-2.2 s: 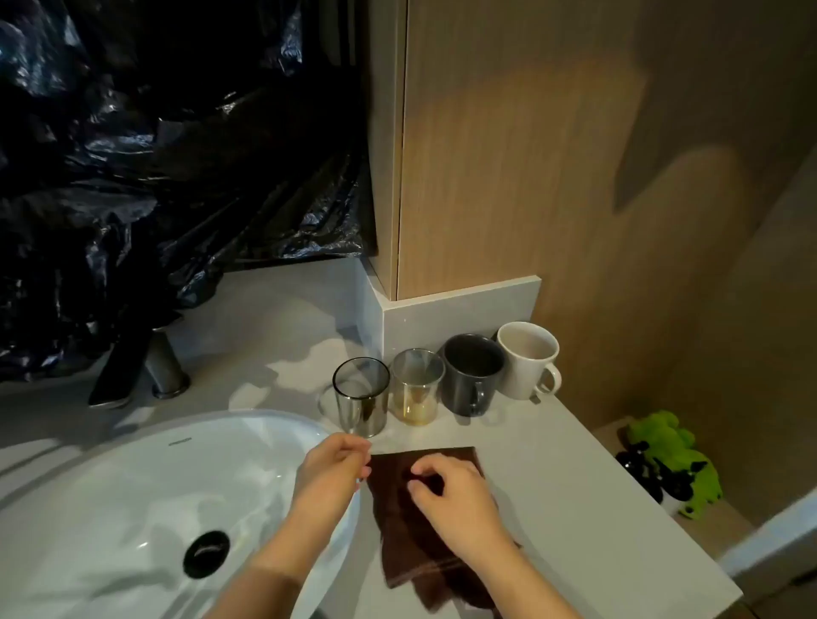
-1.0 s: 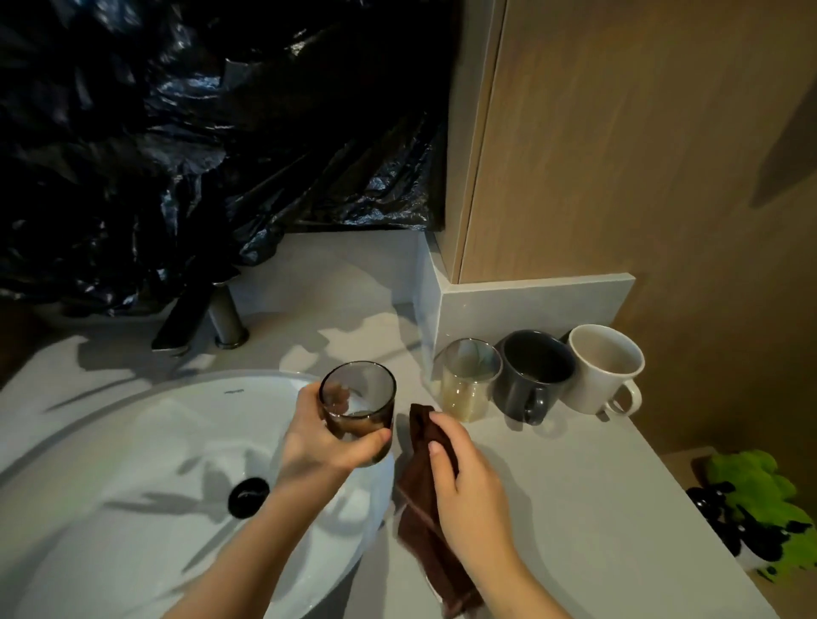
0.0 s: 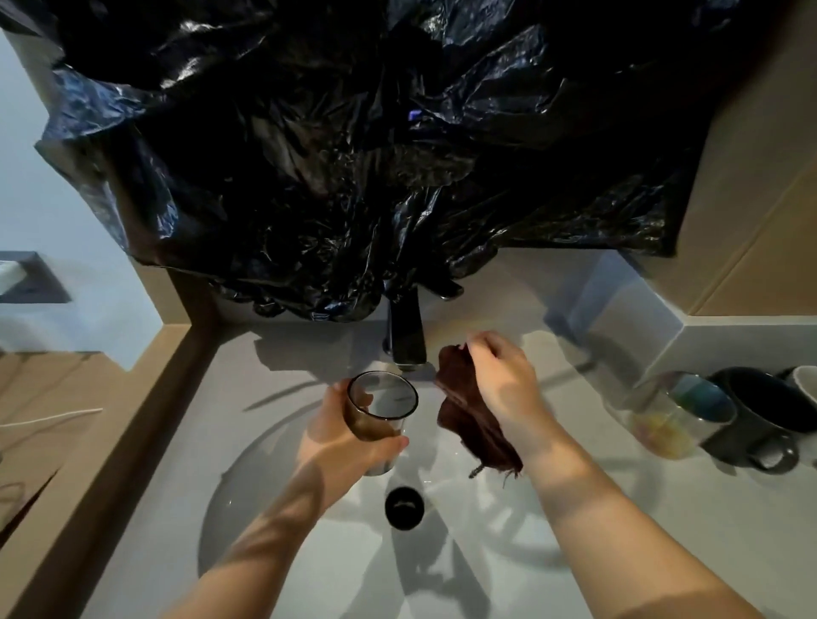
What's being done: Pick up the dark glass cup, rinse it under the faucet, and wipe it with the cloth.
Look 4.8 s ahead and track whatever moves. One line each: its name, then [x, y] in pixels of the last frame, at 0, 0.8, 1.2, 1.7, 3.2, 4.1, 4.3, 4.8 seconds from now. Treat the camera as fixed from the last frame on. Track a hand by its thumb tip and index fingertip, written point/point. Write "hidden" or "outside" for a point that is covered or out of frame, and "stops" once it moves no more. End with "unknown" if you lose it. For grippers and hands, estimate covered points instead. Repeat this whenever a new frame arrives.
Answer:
dark glass cup: [379, 415] [381, 396] [387, 397] [395, 399] [390, 460] [402, 441] [420, 434] [404, 435]
brown cloth: [470, 411] [437, 346] [439, 343] [436, 332] [502, 480] [481, 475] [490, 478] [477, 476]
left hand: [403, 441]/[374, 393] [404, 426]/[382, 373] [408, 427]/[379, 374] [415, 428]/[381, 376] [372, 477]/[379, 426] [410, 400]/[415, 437] [423, 404]/[430, 431] [400, 397]/[410, 417]
right hand: [471, 332]/[458, 345] [448, 283]/[435, 290] [455, 276]/[439, 281] [451, 263]/[434, 268] [490, 405]/[482, 423] [480, 412]/[466, 428] [494, 410]/[475, 429] [489, 416]/[464, 432]

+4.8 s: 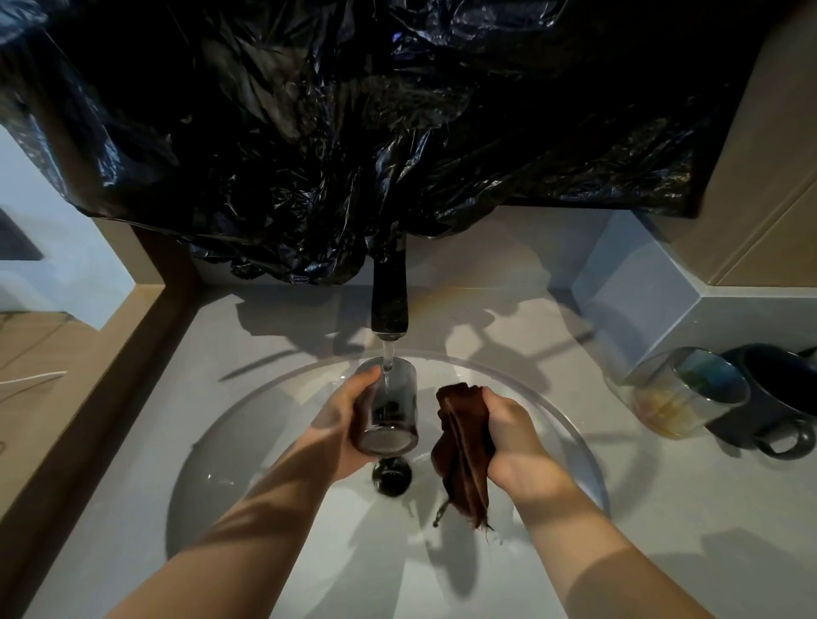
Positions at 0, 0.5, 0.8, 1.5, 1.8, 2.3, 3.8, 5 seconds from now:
dark glass cup: [386, 407] [358, 406] [370, 398] [355, 404] [375, 397] [359, 393] [376, 401] [377, 396]
brown cloth: [462, 451] [383, 384] [389, 372] [384, 423] [409, 424] [384, 461] [403, 444] [399, 448]
left hand: [384, 367]/[395, 388] [360, 349]/[384, 373] [362, 345]/[385, 371] [362, 337]/[354, 363] [375, 345]/[391, 360] [363, 336]/[368, 355] [356, 350]/[396, 371] [364, 356]/[399, 361]
right hand: [479, 388]/[451, 405] [370, 388]/[368, 352] [388, 368]/[382, 337] [368, 390]/[365, 352] [390, 349]/[371, 327] [370, 372]/[371, 337] [395, 342]/[383, 337] [396, 349]/[368, 367]

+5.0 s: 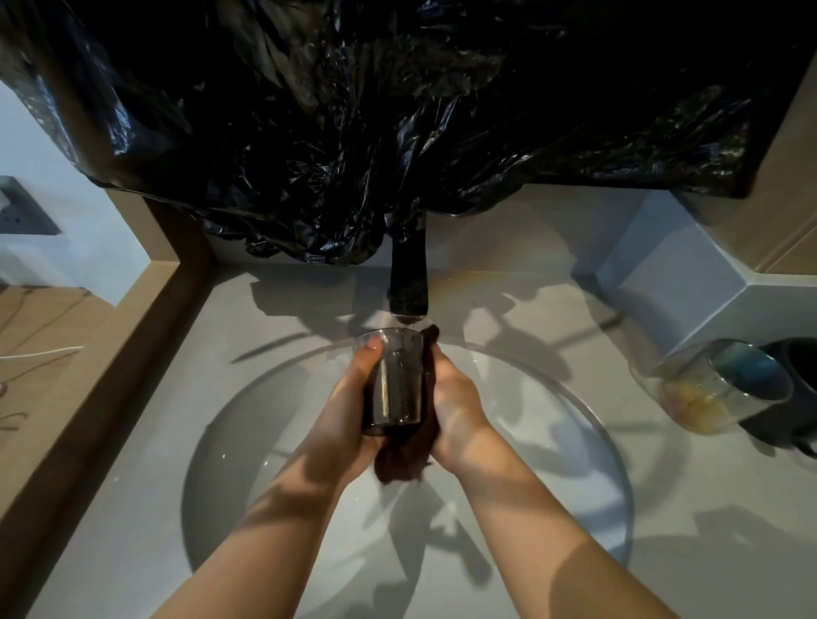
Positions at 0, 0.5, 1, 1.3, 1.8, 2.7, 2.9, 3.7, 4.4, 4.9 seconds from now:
dark glass cup: [393, 380] [393, 374] [388, 402] [398, 386] [388, 390] [388, 407] [381, 414] [339, 373] [372, 401] [372, 390]
brown cloth: [415, 434] [427, 416] [415, 448] [418, 428] [420, 427] [405, 393] [406, 392] [378, 411] [403, 398] [397, 404]
left hand: [381, 339]/[416, 345] [379, 329]/[418, 343] [384, 354]/[414, 371] [386, 337]/[402, 355] [378, 344]/[408, 363] [387, 324]/[410, 354] [377, 342]/[410, 355] [363, 328]/[368, 354] [390, 360]/[398, 383] [379, 345]/[388, 359]
right hand: [414, 333]/[384, 350] [423, 325]/[392, 334] [414, 358]/[401, 350] [425, 337]/[405, 341] [410, 351]/[403, 335] [408, 360]/[407, 330] [423, 349]/[438, 321] [381, 379]/[388, 348] [394, 371]/[396, 359] [399, 356]/[403, 341]

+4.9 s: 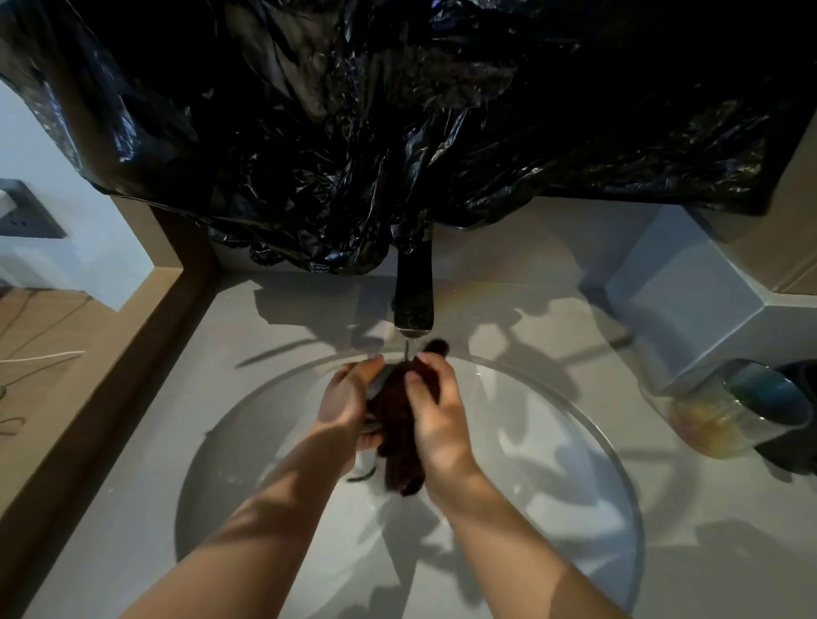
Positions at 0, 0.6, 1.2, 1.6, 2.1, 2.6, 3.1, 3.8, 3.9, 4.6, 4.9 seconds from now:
dark glass cup: [374, 403] [384, 403] [387, 376] [398, 406] [382, 431] [377, 420] [371, 381] [382, 378] stops
brown cloth: [400, 419] [406, 422] [406, 427] [410, 457] [408, 406] [415, 422] [409, 403] [415, 410] [414, 399] [420, 396] [414, 429]
left hand: [383, 357]/[391, 372] [397, 360]/[392, 370] [401, 350]/[394, 358] [427, 382]/[395, 349] [406, 369]/[414, 382] [395, 376]/[410, 390] [374, 358]/[370, 353] [364, 348]/[389, 361] [370, 347]/[393, 357] [367, 332]/[396, 367] [385, 367]/[383, 357]
right hand: [403, 370]/[407, 353] [415, 379]/[407, 364] [435, 382]/[432, 366] [423, 390]/[403, 393] [406, 350]/[396, 348] [425, 342]/[421, 358] [419, 344]/[397, 363] [379, 397]/[398, 366] [366, 432]/[372, 392] [372, 418]/[370, 389] [381, 399]/[376, 387]

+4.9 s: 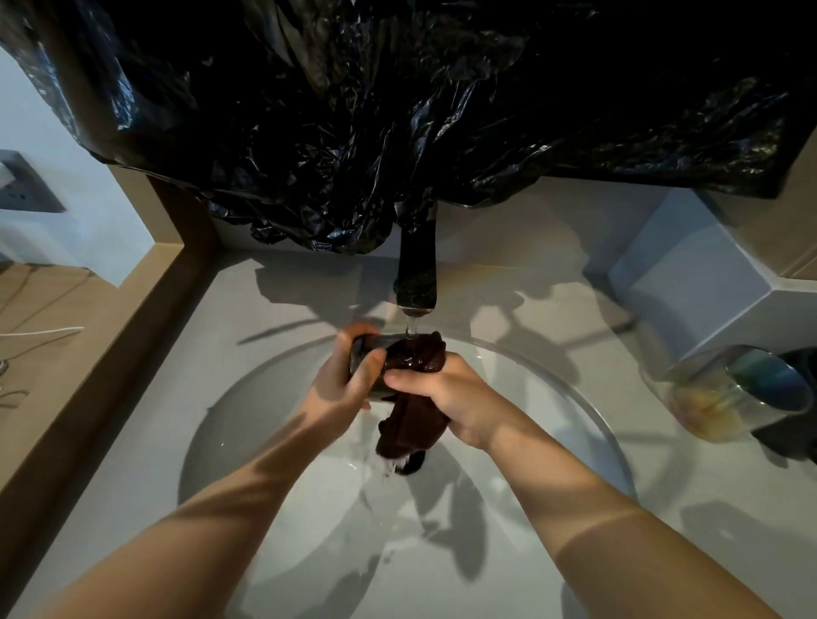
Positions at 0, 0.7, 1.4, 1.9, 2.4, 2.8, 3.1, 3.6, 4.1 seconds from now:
dark glass cup: [386, 364] [394, 362] [397, 361] [395, 365] [396, 372] [389, 366] [404, 366] [407, 360] [382, 382]
brown cloth: [415, 408] [414, 407] [428, 391] [424, 384] [425, 396] [417, 379] [433, 392] [437, 384] [449, 362]
left hand: [386, 347]/[384, 337] [382, 324]/[389, 339] [391, 319]/[404, 342] [382, 321]/[405, 356] [395, 324]/[404, 356] [377, 332]/[398, 364] [420, 384]/[409, 341] [420, 347]/[408, 345] [402, 359]/[404, 351]
right hand: [382, 378]/[377, 366] [389, 362]/[381, 361] [399, 364]/[393, 355] [390, 374]/[387, 366] [402, 356]/[398, 357] [429, 318]/[408, 340] [445, 326]/[428, 351] [441, 322]/[431, 342] [492, 312]/[460, 323]

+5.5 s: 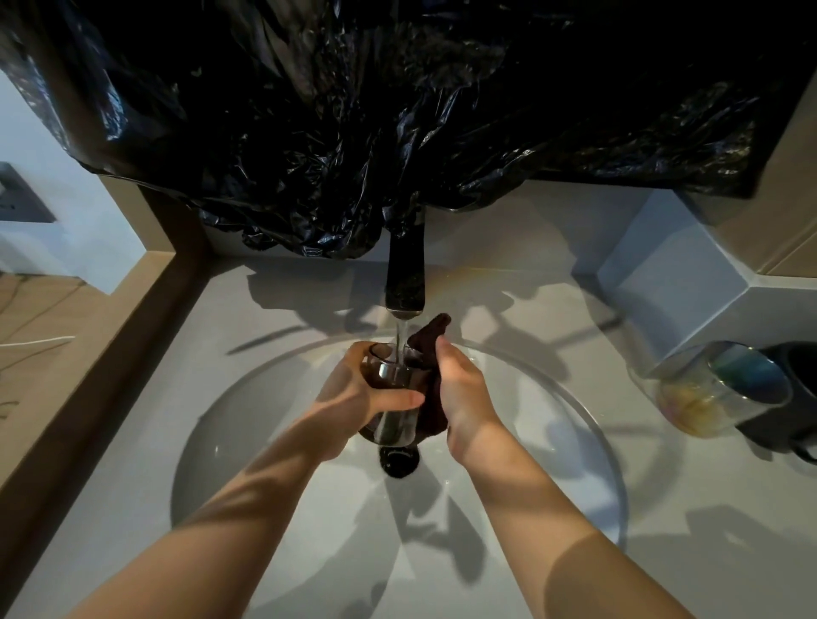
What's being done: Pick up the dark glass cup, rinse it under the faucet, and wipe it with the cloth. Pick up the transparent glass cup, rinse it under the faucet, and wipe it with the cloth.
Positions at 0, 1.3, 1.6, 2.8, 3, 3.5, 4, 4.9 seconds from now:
dark glass cup: [393, 393] [365, 399] [424, 380] [338, 432] [331, 440] [381, 446] [555, 396] [627, 360]
brown cloth: [430, 380] [432, 421] [461, 428] [456, 461] [457, 468] [464, 461] [644, 455] [763, 479]
left hand: [430, 403]/[397, 355] [396, 369]/[387, 384] [437, 402]/[416, 355] [336, 439]/[373, 403] [325, 446]/[366, 411] [406, 472]/[396, 415] [591, 426]/[557, 348] [660, 389]/[610, 321]
right hand: [438, 336]/[408, 347] [435, 371]/[428, 390] [464, 376]/[456, 394] [442, 406]/[440, 430] [441, 412]/[442, 437] [459, 406]/[452, 430] [677, 399]/[656, 412] [805, 421]/[780, 424]

